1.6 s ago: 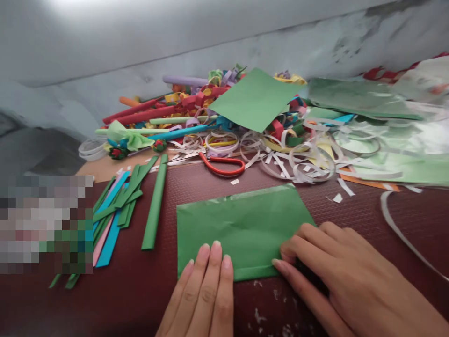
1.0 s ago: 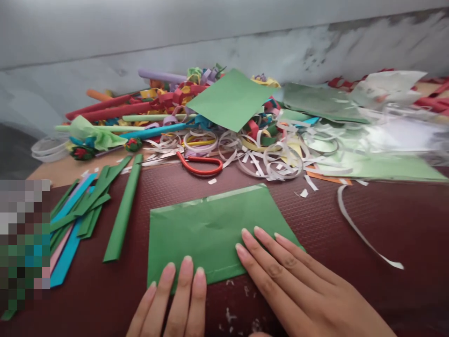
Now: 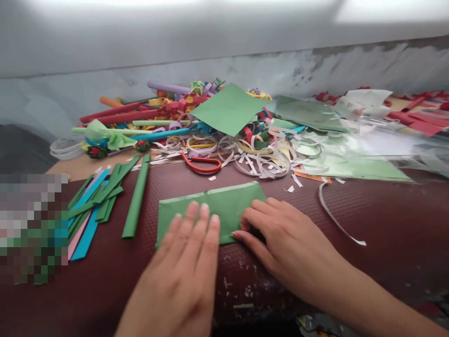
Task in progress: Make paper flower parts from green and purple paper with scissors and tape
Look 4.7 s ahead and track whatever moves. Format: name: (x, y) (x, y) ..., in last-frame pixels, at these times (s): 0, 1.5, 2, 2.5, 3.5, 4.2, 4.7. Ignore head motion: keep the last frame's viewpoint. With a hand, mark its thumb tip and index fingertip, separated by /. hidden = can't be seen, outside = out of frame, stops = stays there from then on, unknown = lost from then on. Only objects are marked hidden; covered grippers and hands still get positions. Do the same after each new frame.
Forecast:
right hand: (238, 229)/(248, 239) (257, 243)/(244, 237) (243, 233)/(246, 236) (235, 227)/(246, 234) (248, 240)/(241, 230) (239, 245)/(239, 246) (227, 226)/(233, 231)

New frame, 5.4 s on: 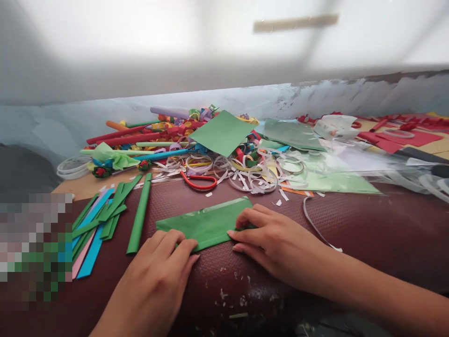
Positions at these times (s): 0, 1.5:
left hand: (187, 257)/(196, 250) (176, 243)/(193, 237)
right hand: (234, 245)/(230, 246) (225, 222)/(228, 224)

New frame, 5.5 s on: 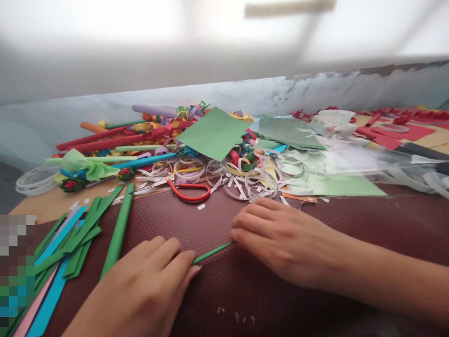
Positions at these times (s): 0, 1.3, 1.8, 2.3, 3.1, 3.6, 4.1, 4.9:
green paper sheet with taped edge: (209, 254) (252, 171) (231, 205) (231, 231) (237, 202) (238, 202) (242, 218) (202, 168)
left hand: (185, 264)/(192, 270) (237, 212)/(233, 236) (249, 210)/(241, 221) (241, 204)/(246, 216) (241, 209)/(242, 230) (231, 209)/(229, 234) (233, 220)/(222, 245) (195, 179)/(188, 211)
right hand: (239, 237)/(238, 243) (263, 135)/(252, 140) (229, 190)/(215, 181) (241, 203)/(217, 200) (237, 186)/(217, 187) (238, 213)/(237, 196) (254, 243)/(267, 231) (279, 157)/(265, 136)

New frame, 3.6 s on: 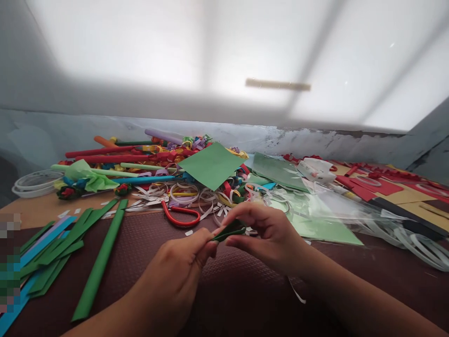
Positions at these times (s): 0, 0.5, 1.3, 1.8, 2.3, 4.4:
green paper sheet with taped edge: (224, 233) (227, 249) (198, 198) (108, 153) (23, 143) outside
left hand: (218, 239)/(213, 265) (218, 251)/(205, 276) (191, 207)/(179, 235) (123, 179)/(117, 183) (68, 182)/(56, 194) (48, 163)/(27, 146)
right hand: (223, 244)/(225, 227) (233, 275)/(247, 266) (259, 200)/(250, 182) (209, 224)/(204, 222) (157, 219)/(161, 218) (235, 217)/(239, 222)

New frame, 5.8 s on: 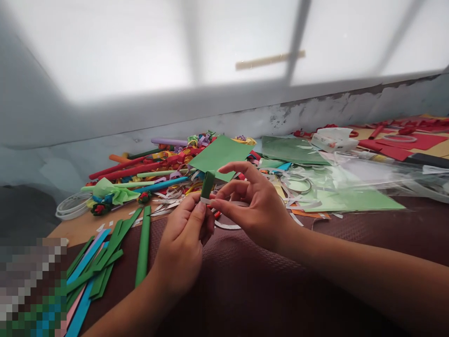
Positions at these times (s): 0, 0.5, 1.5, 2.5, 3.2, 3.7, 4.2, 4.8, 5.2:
green paper sheet with taped edge: (206, 192) (208, 192) (205, 190) (207, 199) (211, 202) (209, 202) (211, 202) (211, 208) (216, 219)
thin white tape roll: (229, 216) (231, 216) (237, 207) hidden (237, 205) (233, 216) (237, 211) stops
left hand: (216, 199)/(213, 211) (217, 201)/(219, 208) (209, 198)/(198, 189) (214, 201)/(213, 212) (215, 203)/(219, 205) (212, 205)/(214, 213) (214, 207)/(220, 211) (211, 197)/(212, 204) (227, 210)/(223, 212)
right hand: (207, 206)/(218, 174) (205, 205)/(216, 170) (213, 200)/(211, 194) (214, 205)/(213, 205) (217, 205)/(219, 207) (214, 208)/(216, 208) (220, 205)/(218, 206) (220, 203)/(222, 206) (214, 204)/(225, 165)

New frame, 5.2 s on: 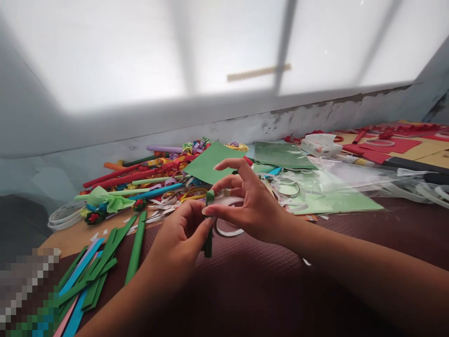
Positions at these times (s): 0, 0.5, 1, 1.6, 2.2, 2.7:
green paper sheet with taped edge: (209, 225) (213, 206) (197, 193) (213, 202) (205, 199) (211, 202)
thin white tape roll: (230, 219) (235, 214) (237, 216) (237, 214) (244, 211) (239, 212)
left hand: (219, 216)/(216, 218) (221, 217)/(208, 212) (199, 201)/(195, 198) (209, 207)/(210, 202) (202, 207)/(200, 207) (196, 208)/(200, 207)
right hand: (206, 211)/(217, 174) (211, 203)/(218, 163) (207, 195)/(220, 204) (210, 194)/(220, 199) (214, 213)/(216, 197) (218, 209)/(218, 196)

